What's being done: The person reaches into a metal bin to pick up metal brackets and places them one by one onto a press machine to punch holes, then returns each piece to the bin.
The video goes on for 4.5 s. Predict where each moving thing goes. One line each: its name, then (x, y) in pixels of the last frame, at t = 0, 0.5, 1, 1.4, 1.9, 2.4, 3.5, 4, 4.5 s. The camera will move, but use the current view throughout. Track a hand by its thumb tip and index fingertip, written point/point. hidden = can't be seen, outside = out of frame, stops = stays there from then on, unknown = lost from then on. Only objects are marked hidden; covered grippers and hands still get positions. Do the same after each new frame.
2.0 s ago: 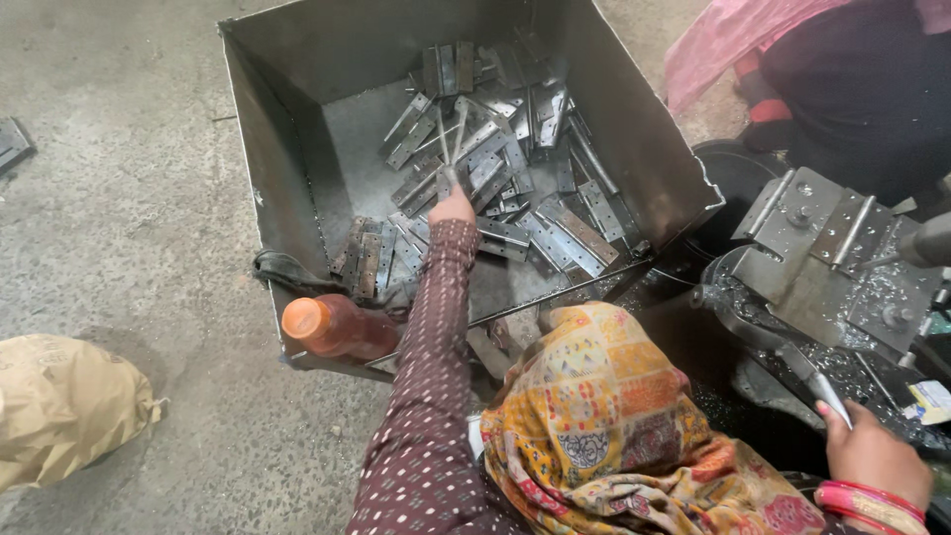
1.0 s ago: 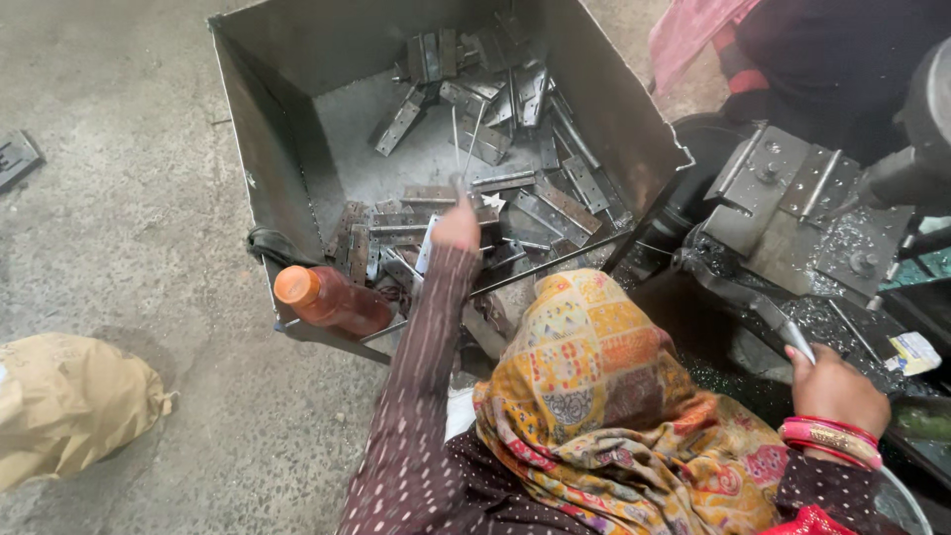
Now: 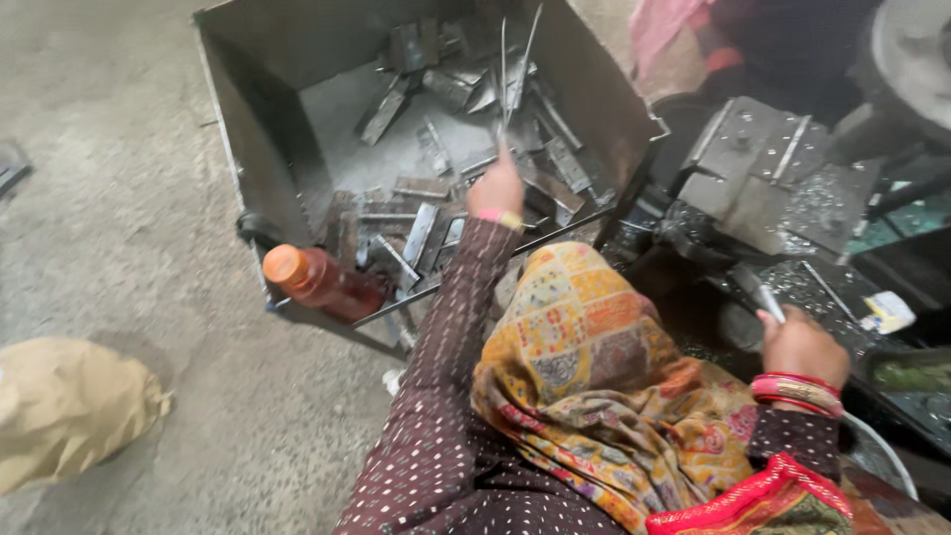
thin metal tongs: (511, 86) hidden hidden hidden hidden hidden (614, 49) stops
bent metal press lever: (762, 296) (767, 302) (761, 304) (755, 304) (770, 292) (761, 290) (789, 310) (792, 306) (761, 311)
steel hinge bracket: hidden hidden (461, 212) (434, 246) (423, 225) (421, 230) (749, 181) (780, 206) (765, 188)
left hand: (503, 175)/(495, 135) (604, 53)/(577, 46) (474, 221)/(452, 205) (438, 299)/(430, 266) (435, 254)/(420, 219) (428, 255)/(414, 221) (732, 242)/(743, 184) (757, 247)/(753, 222) (755, 232)/(752, 208)
right hand: (764, 312)/(786, 319) (765, 319)/(785, 323) (766, 326)/(787, 334) (767, 334)/(797, 342) (771, 307)/(802, 317) (747, 308)/(771, 308) (750, 319)/(773, 328) (752, 324)/(780, 327) (733, 337)/(758, 344)

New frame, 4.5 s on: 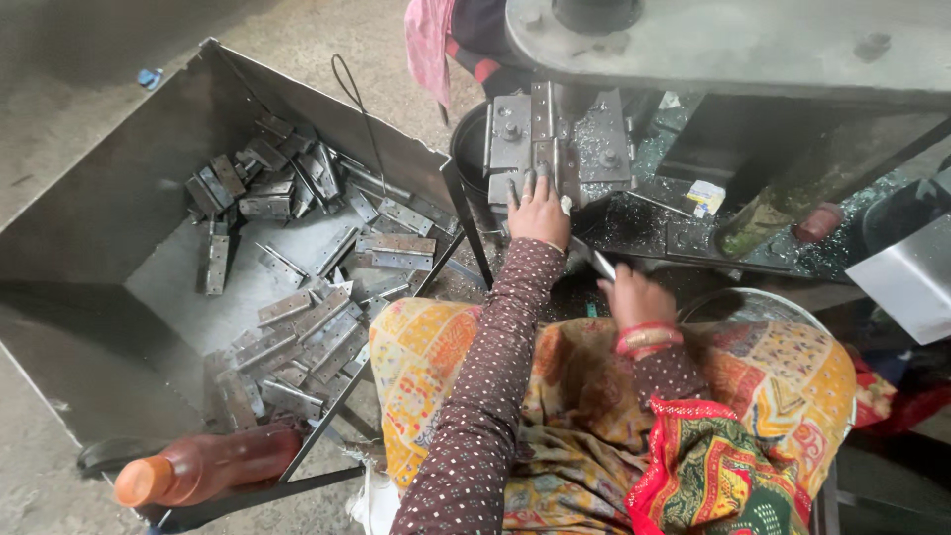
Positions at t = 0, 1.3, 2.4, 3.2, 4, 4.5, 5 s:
bent metal press lever: (597, 262) (602, 263) (605, 263) (606, 282) (608, 280) (604, 280) (613, 259)
steel hinge bracket: (547, 163) (553, 145) (559, 141) (566, 143) (566, 135) (561, 120) (581, 198)
left hand: (560, 201)/(549, 182) (556, 182)/(553, 178) (557, 188)/(557, 178) (561, 194)/(563, 181) (560, 190)/(563, 178) (560, 174)/(557, 167) (573, 236)/(568, 220)
right hand: (601, 289)/(622, 283) (603, 289)/(632, 286) (608, 295)/(629, 291) (609, 308)/(631, 306) (608, 302)/(629, 305) (607, 313)/(627, 320) (631, 236)/(652, 235)

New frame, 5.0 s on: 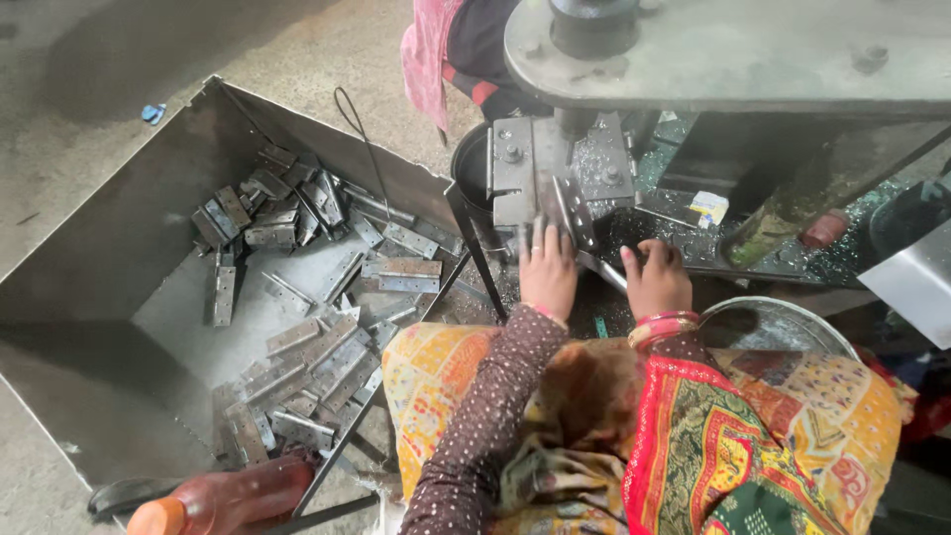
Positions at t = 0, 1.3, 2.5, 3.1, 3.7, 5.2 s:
steel hinge bracket: (572, 213) (556, 191) (552, 180) (550, 171) (548, 151) (551, 144)
left hand: (566, 250)/(560, 234) (569, 228)/(556, 203) (554, 217)/(549, 203) (551, 212)/(548, 195) (548, 196)/(549, 177) (520, 306)/(539, 300)
right hand: (624, 248)/(644, 246) (600, 285)/(626, 291) (603, 307)/(630, 308) stops

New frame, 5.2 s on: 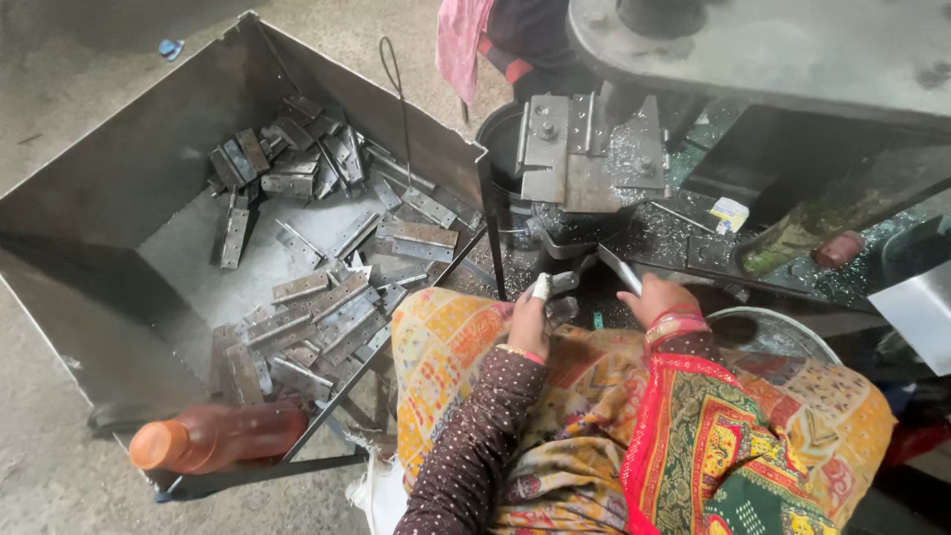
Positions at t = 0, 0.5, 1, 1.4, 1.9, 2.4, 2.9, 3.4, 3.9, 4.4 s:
bent metal press lever: (620, 269) (626, 255) (633, 247) (635, 252) (637, 254) (633, 252) (631, 254) (629, 264) (641, 261) (637, 256)
steel hinge bracket: (346, 314) (346, 314) (346, 314) (346, 314) (346, 314) (346, 314) (346, 314) (346, 314) (346, 314) (356, 284)
left hand: (542, 279)/(560, 275) (543, 274)/(562, 269) (553, 281)/(587, 278) (589, 317)/(634, 322) (577, 292)/(609, 285) (571, 283)/(597, 282) (568, 268)/(600, 273) (586, 286)/(605, 286) (478, 284)/(457, 258) (370, 292)/(385, 266)
right hand: (620, 295)/(647, 292) (635, 280)/(660, 276) (646, 267)/(665, 268) (653, 277)/(668, 272) (651, 271)/(670, 273) (642, 268)/(667, 276) (648, 270)/(664, 267) (660, 286)/(658, 281) (672, 288)/(685, 284) (664, 282)/(677, 277)

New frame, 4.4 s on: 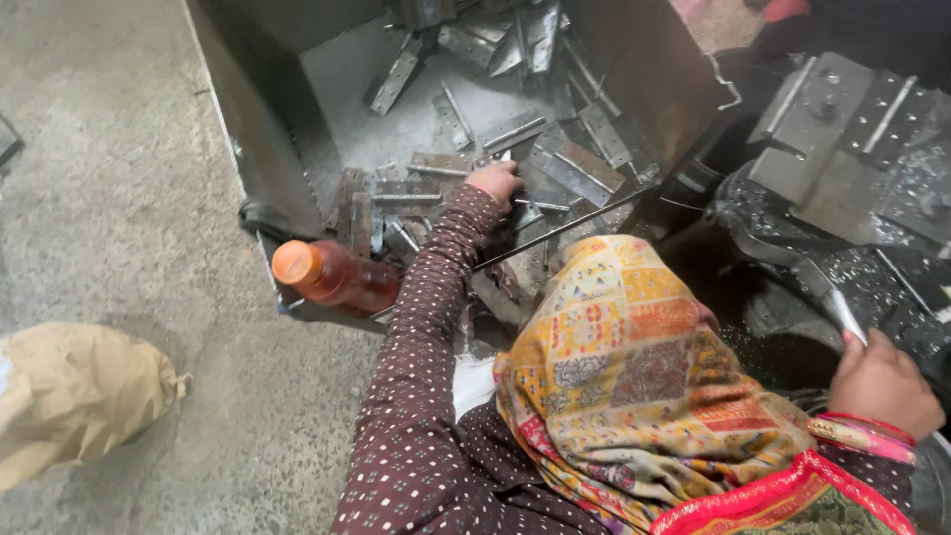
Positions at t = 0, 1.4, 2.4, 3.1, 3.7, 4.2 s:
bent metal press lever: (835, 305) (821, 315) (803, 302) (788, 303) (788, 305) (795, 300)
steel hinge bracket: (889, 116) (889, 116) (889, 116) (889, 116) (889, 116) (907, 96)
steel hinge bracket: (493, 190) (823, 195) (853, 186) (848, 182) (851, 185) (850, 169)
left hand: (501, 204)/(527, 183) (771, 213)/(769, 154) (818, 224)/(817, 194) (815, 218)/(816, 190) (813, 227)/(821, 190) (817, 211)/(816, 182)
right hand: (856, 351)/(874, 353) (823, 340)/(842, 362) (796, 329)/(820, 344) (779, 331)/(798, 347) (779, 336)/(798, 349) (786, 329)/(809, 345)

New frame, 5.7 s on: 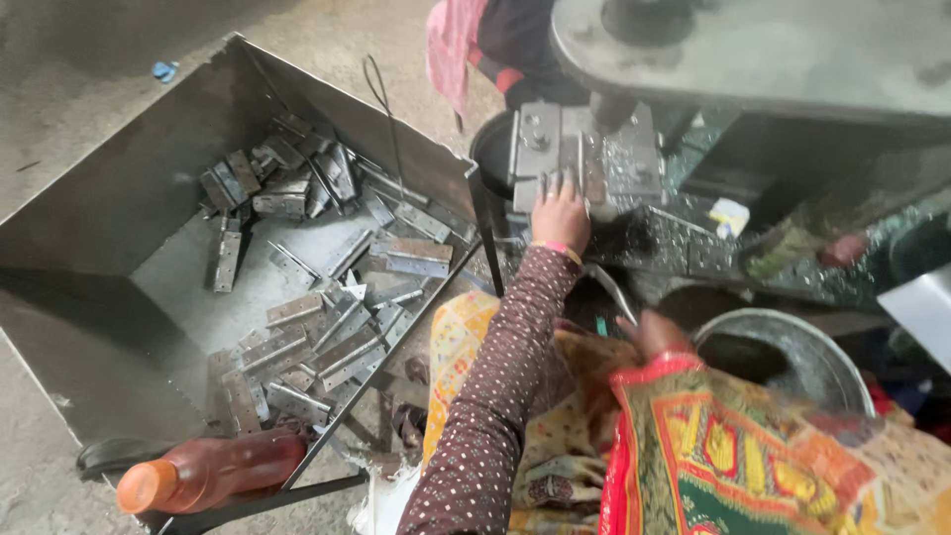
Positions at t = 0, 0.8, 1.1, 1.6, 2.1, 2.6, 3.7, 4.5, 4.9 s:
bent metal press lever: (615, 296) (618, 280) (615, 312) (631, 281) (631, 282) (631, 282) (620, 289) (621, 283) (614, 296)
steel hinge bracket: (580, 166) (574, 151) (582, 145) (594, 217) (582, 178) (558, 192) (585, 190) (580, 157) (578, 156)
left hand: (577, 206)/(573, 186) (577, 197)/(571, 186) (576, 181)/(571, 168) (586, 254)/(582, 236) (588, 199)/(585, 187) (554, 221)/(532, 187) (589, 218)/(577, 193) (580, 197)/(575, 182) (577, 197)/(575, 175)
right hand: (617, 321)/(640, 331) (620, 307)/(643, 310) (618, 336)/(640, 345) (650, 253)/(668, 251) (662, 255)/(676, 255) (655, 255)/(664, 262) (626, 321)/(642, 320) (623, 314)/(643, 317) (619, 324)/(643, 330)

